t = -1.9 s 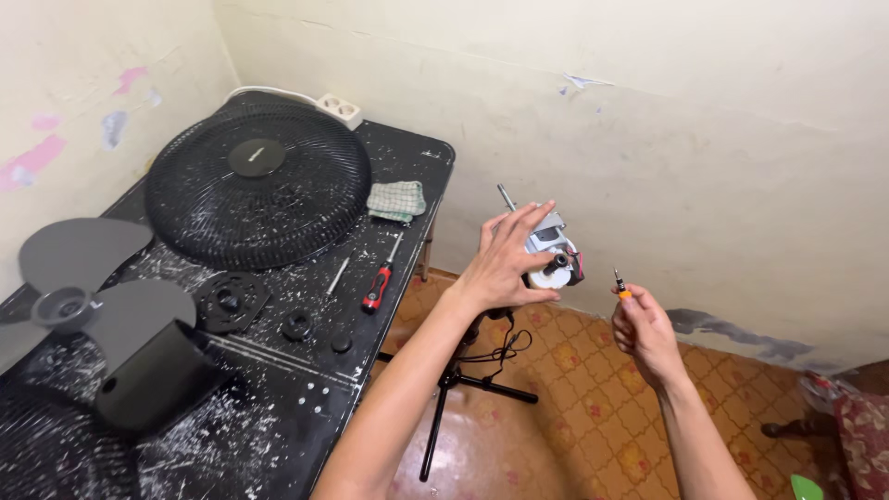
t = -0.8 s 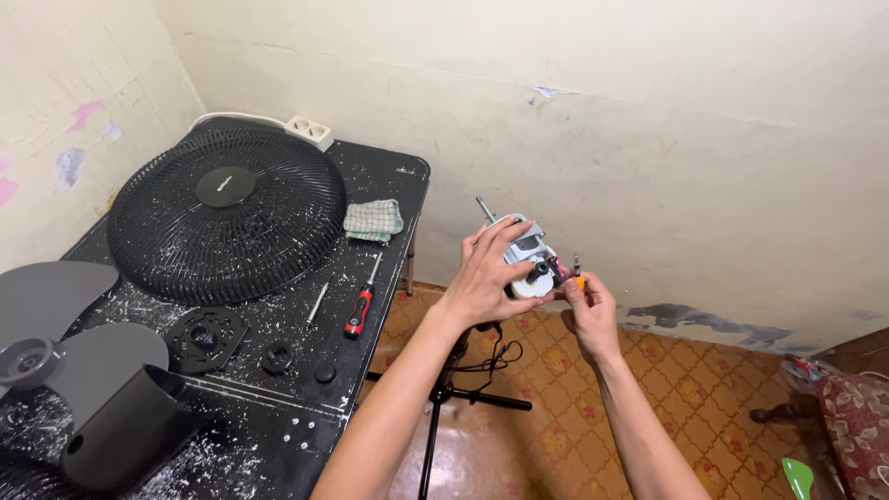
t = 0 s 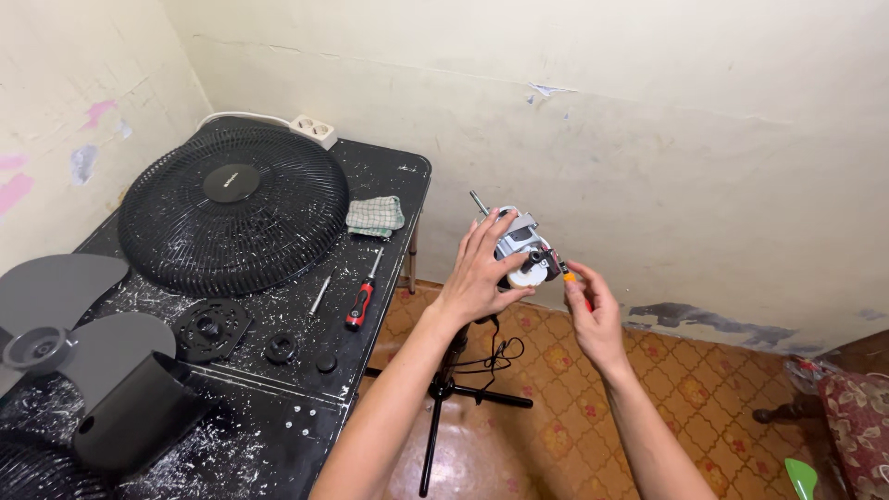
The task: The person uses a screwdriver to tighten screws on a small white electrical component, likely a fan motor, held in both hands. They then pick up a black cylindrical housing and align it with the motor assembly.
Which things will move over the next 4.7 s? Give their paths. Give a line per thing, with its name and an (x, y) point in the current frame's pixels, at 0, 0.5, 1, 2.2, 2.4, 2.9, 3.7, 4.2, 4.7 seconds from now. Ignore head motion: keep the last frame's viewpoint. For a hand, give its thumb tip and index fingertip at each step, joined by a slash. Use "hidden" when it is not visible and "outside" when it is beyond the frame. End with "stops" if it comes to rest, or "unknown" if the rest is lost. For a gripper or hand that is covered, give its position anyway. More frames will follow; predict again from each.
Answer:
orange and red screwdriver: (572, 282) (599, 278) (594, 280) (583, 258) (575, 253) (577, 255) (582, 239) (570, 260) (579, 248)
left hand: (533, 295)/(526, 259) (549, 284)/(541, 269) (547, 287)/(542, 274) (548, 287)/(539, 274) (547, 287)/(539, 271) (547, 289)/(539, 278) (548, 293)/(537, 282) (548, 290)/(538, 280) (547, 287)/(542, 269)
right hand: (570, 287)/(569, 267) (596, 281)/(594, 275) (597, 282)/(592, 280) (583, 231)/(588, 236) (574, 225)/(574, 223) (602, 226)/(587, 212) (583, 200)/(586, 230) (596, 219)/(579, 212) (578, 223)/(564, 210)

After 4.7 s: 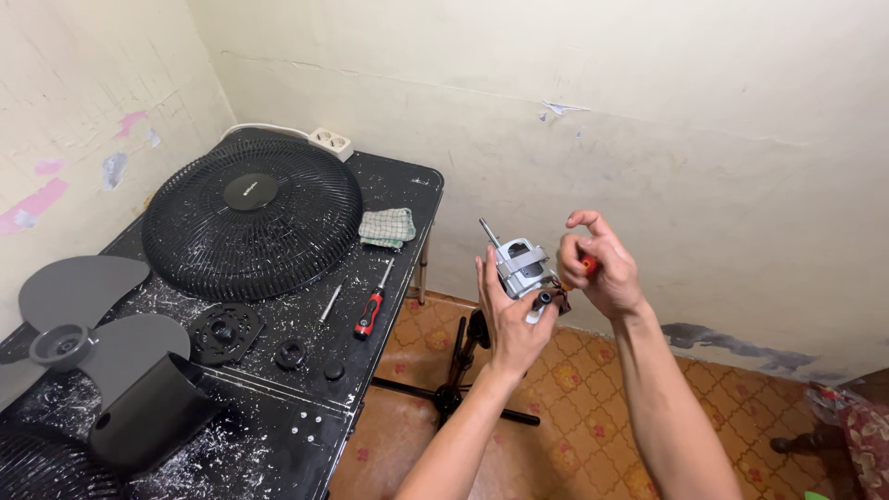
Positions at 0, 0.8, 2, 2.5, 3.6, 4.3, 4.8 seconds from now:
orange and red screwdriver: (586, 265) (573, 271) (588, 272) (583, 270) hidden (596, 300) (562, 340)
left hand: (554, 303)/(549, 284) (548, 305)/(539, 285) (553, 302)/(543, 290) (551, 301)/(545, 285) (549, 304)/(534, 289) (547, 304)/(531, 289) (538, 320)/(530, 289)
right hand: (586, 240)/(572, 227) (599, 261)/(598, 257) (605, 259)/(599, 236) (594, 258)/(595, 236) (549, 292)/(555, 286) (579, 303)/(570, 288) (552, 327)/(552, 301)

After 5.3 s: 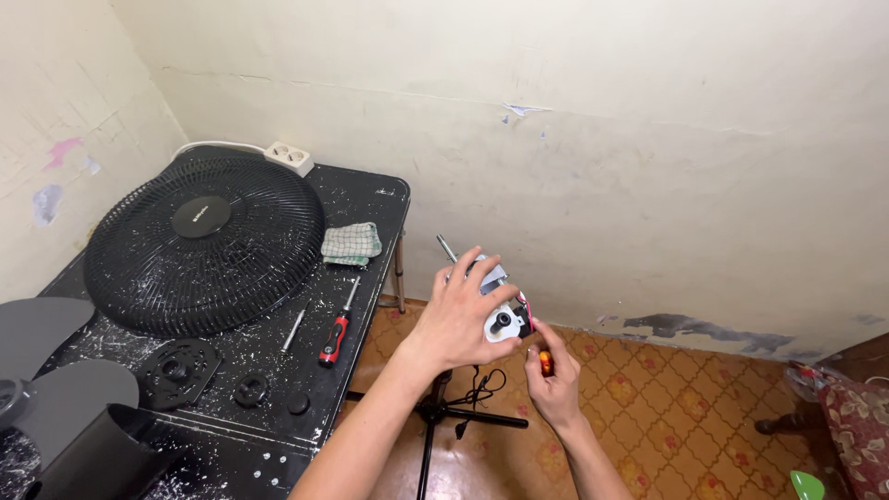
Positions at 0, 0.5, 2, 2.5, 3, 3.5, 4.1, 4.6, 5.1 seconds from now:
orange and red screwdriver: (546, 362) (551, 367) (565, 389) (539, 365) (539, 366) (549, 367) (544, 369) (545, 368) (576, 373)
black capacitor with wires: (524, 322) (519, 341) (542, 321) (522, 330) (519, 327) (519, 327) (519, 328) stops
left hand: (513, 344)/(514, 289) (504, 356)/(507, 304) (505, 368)/(512, 319) (508, 369)/(516, 316) (505, 368)/(502, 333) stops
right hand: (532, 351)/(536, 322) (538, 358)/(528, 350) (557, 335)/(549, 344) (519, 348)/(528, 334) (519, 349)/(527, 332) (525, 350)/(529, 332) (520, 351)/(527, 332) (520, 351)/(528, 331) (560, 349)/(557, 327)

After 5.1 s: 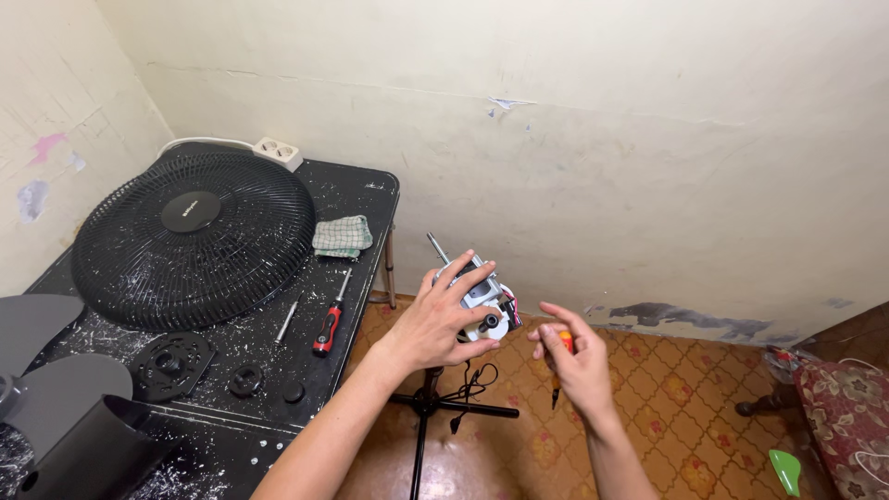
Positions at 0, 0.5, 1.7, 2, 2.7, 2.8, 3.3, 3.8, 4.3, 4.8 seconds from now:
orange and red screwdriver: (563, 354) (572, 325) hidden hidden (538, 319) (536, 321) (539, 326) (541, 330) (537, 311) (533, 311)
right hand: (547, 332)/(544, 312) (542, 304)/(535, 299) (513, 319)/(509, 304) (511, 319)/(510, 308) (514, 313)/(513, 307) (512, 314)/(512, 307) (512, 325)/(511, 312) (517, 318)/(511, 308) (510, 319)/(512, 311) (509, 315)/(508, 311)

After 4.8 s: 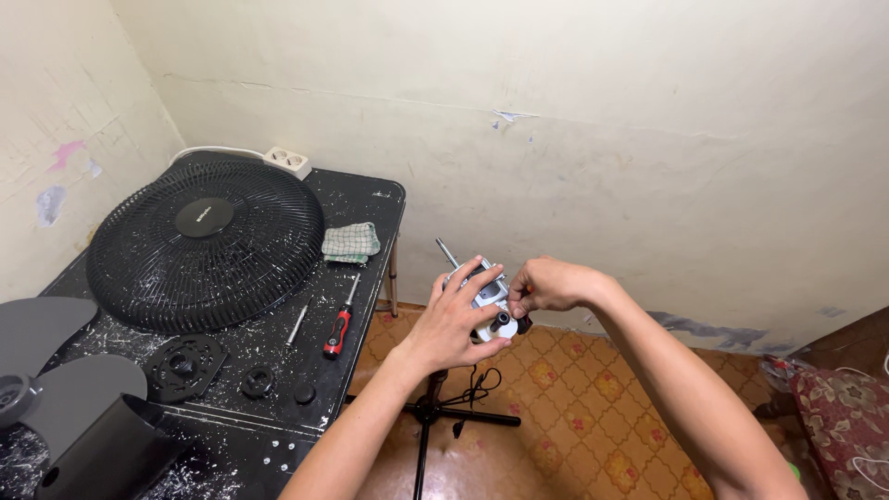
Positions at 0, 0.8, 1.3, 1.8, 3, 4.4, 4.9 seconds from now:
black capacitor with wires: (524, 324) hidden hidden hidden (506, 316) (501, 305) (503, 303)
left hand: (504, 345)/(496, 315) (512, 336)/(500, 310) (512, 323)/(501, 310) (509, 325)/(500, 314) (497, 318)/(491, 312) (485, 312)/(487, 306) (492, 316)/(498, 285)
right hand: (516, 316)/(515, 313) (512, 317)/(514, 310) (512, 315)/(516, 311) (510, 318)/(514, 319) (508, 322)/(501, 313) (507, 321)/(499, 290) (510, 314)/(505, 293)

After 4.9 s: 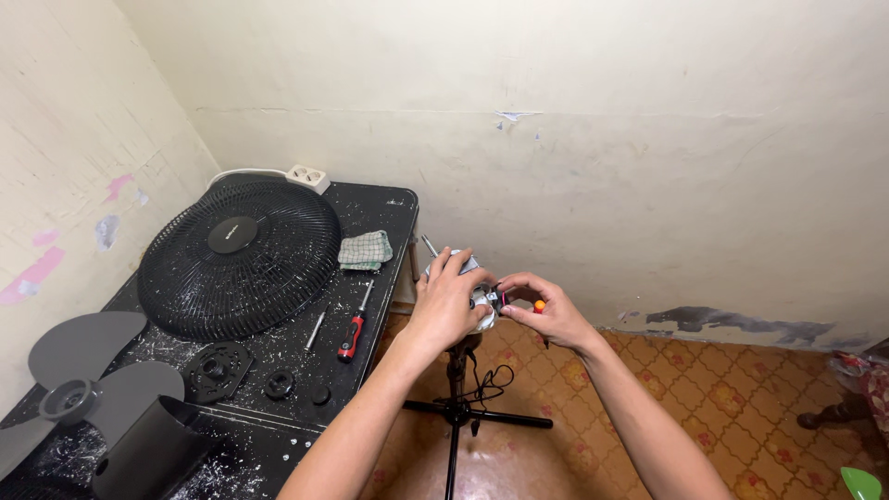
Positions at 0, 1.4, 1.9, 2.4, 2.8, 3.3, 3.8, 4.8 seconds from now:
silver and white fan motor: (468, 285) (472, 288) (470, 284) (467, 282) (468, 287) (463, 293) (465, 293) (466, 304)
left hand: (487, 313)/(491, 282) (483, 334)/(483, 299) (484, 319)/(482, 311) (484, 313)/(475, 305) (499, 286)/(495, 280) (473, 262)/(477, 259) (475, 271)/(479, 269) (481, 312)/(486, 304)
right hand: (507, 311)/(500, 290) (510, 319)/(496, 303) (506, 320)/(492, 310) (503, 318)/(493, 310) (504, 318)/(496, 296) (501, 319)/(488, 289) (502, 320)/(491, 291) (505, 324)/(496, 299)

